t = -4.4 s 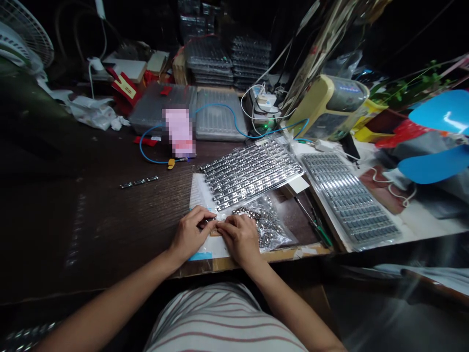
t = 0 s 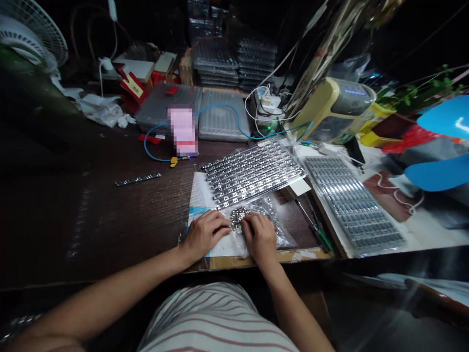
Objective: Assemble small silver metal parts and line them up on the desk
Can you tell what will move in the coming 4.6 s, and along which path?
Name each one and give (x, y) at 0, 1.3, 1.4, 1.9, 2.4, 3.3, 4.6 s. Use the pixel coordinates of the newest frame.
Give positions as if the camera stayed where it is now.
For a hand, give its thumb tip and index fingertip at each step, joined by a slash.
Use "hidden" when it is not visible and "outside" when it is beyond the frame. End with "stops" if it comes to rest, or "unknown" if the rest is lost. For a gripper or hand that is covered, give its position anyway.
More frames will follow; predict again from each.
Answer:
small silver metal part: (229, 226) (191, 171) (175, 168) hidden hidden hidden hidden
small silver metal part: hidden hidden hidden (202, 166) (200, 186) (222, 226) (231, 226)
left hand: (230, 228)/(231, 225) (189, 173)/(191, 172) (175, 167)/(175, 168) (201, 164)/(202, 164) (199, 187)/(205, 184) (220, 227)/(223, 225) (230, 228)/(233, 224)
right hand: (245, 220)/(243, 221) (237, 223)/(229, 219) (229, 224)/(224, 223) (220, 225)/(218, 224) (240, 223)/(239, 212) (247, 220)/(242, 216) (239, 219)/(241, 215)

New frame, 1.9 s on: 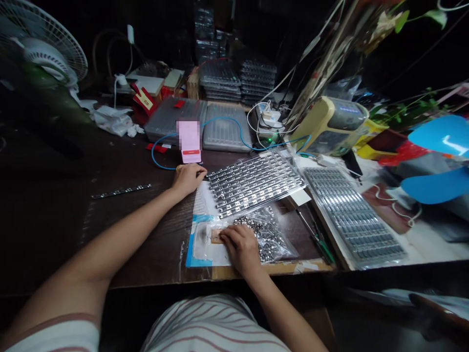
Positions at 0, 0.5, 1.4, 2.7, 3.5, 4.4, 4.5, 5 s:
small silver metal part: (206, 175) (205, 194) (224, 235) (233, 235) (209, 193) hidden hidden hidden
small silver metal part: hidden hidden hidden hidden hidden (208, 172) (204, 172) (220, 229)
left hand: (205, 173)/(206, 173) (203, 195)/(209, 192) (223, 236)/(226, 233) (233, 237)/(235, 233) (209, 198)/(211, 193) (206, 170)/(206, 171) (203, 173)/(203, 169) (219, 229)/(222, 228)
right hand: (223, 234)/(221, 233) (243, 232)/(241, 221) (249, 229)/(244, 225) (241, 228)/(243, 224) (248, 226)/(246, 226) (221, 234)/(219, 231) (222, 234)/(220, 230) (245, 229)/(244, 230)

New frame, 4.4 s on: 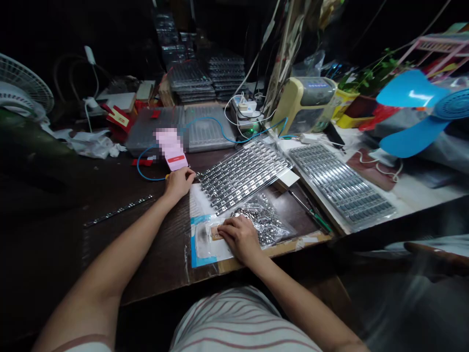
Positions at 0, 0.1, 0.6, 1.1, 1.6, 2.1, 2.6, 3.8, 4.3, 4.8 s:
small silver metal part: (196, 175) (192, 176) (217, 226) (221, 231) (222, 230) (220, 228) (218, 223) (188, 189) (160, 186) hidden
left hand: (194, 174)/(195, 174) (191, 177)/(191, 173) (216, 226)/(219, 224) (221, 231)/(223, 228) (222, 231)/(223, 229) (219, 228)/(221, 227) (218, 224)/(221, 223) (188, 192)/(189, 190) (160, 187)/(161, 186) (195, 173)/(195, 174)
right hand: (219, 230)/(217, 228) (220, 230)/(217, 226) (241, 221)/(241, 222) (244, 218)/(240, 217) (243, 219)/(239, 218) (227, 228)/(228, 228) (234, 224)/(230, 216) (225, 228)/(225, 230) (219, 230)/(218, 230) (229, 227)/(224, 220)

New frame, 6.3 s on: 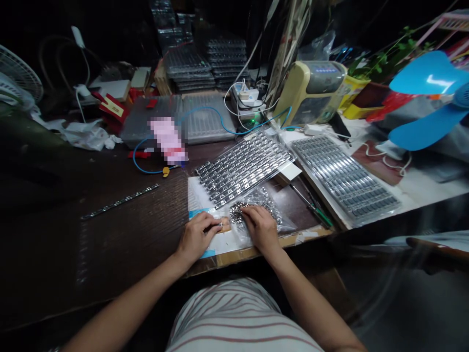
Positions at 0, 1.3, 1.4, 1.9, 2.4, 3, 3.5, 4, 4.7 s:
clear plastic bag of small metal pieces: (260, 206) (255, 215) (255, 215) (254, 217) (251, 217) stops
small silver metal part: (220, 225) (216, 218) (217, 218) (216, 216) (216, 218) (217, 217) (229, 224) (227, 219) hidden
left hand: (220, 225)/(222, 223) (215, 219)/(217, 218) (214, 219)/(217, 218) (215, 219)/(218, 218) (215, 219)/(218, 218) (216, 218)/(219, 216) (229, 225)/(231, 222) (222, 216)/(226, 214) (181, 172)/(182, 172)
right hand: (244, 213)/(239, 211) (268, 195)/(269, 192) (268, 195)/(267, 194) (269, 202)/(273, 192) (272, 203)/(270, 194) (244, 214)/(244, 209) (250, 211)/(246, 208) (245, 214)/(241, 211) (217, 225)/(216, 223)

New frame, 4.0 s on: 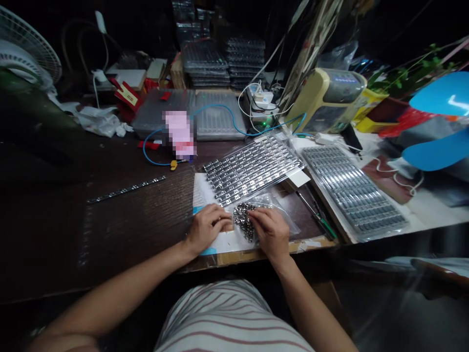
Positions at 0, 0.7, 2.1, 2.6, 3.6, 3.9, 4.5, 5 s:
small silver metal part: hidden hidden (224, 223) (220, 216) (232, 223) (232, 224) (184, 167) hidden
left hand: (227, 215)/(231, 213) (189, 167)/(190, 166) (224, 224)/(226, 222) (218, 217)/(222, 215) (233, 225)/(235, 222) (234, 225)/(235, 224) (184, 167)/(184, 166) (206, 163)/(206, 164)
right hand: (250, 215)/(247, 212) (221, 223)/(220, 221) (251, 214)/(249, 215) (220, 224)/(222, 222) (254, 216)/(248, 213) (256, 215)/(248, 207) (222, 222)/(222, 222) (230, 221)/(228, 212)

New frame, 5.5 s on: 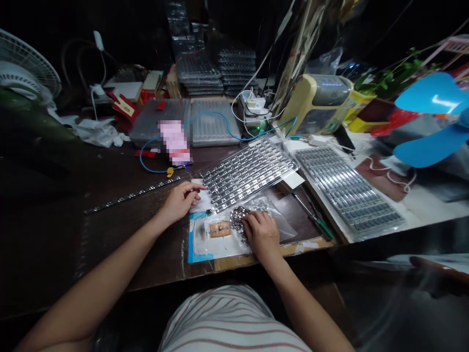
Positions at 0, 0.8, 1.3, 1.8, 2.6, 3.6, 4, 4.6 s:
small silver metal part: (209, 211) (208, 228) (207, 229) (206, 232) (215, 225) (215, 221) (215, 220) (228, 227)
left hand: (196, 188)/(204, 187) (206, 230)/(211, 228) (204, 231)/(207, 227) (202, 235)/(207, 230) (212, 229)/(216, 225) (213, 222)/(216, 220) (212, 222)/(215, 220) (228, 229)/(230, 224)
right hand: (244, 219)/(243, 220) (240, 220)/(241, 221) (242, 219)/(236, 214) (241, 221)/(234, 216) (242, 220)/(237, 217) (220, 226)/(222, 226) (218, 228)/(216, 226) (243, 219)/(239, 215)

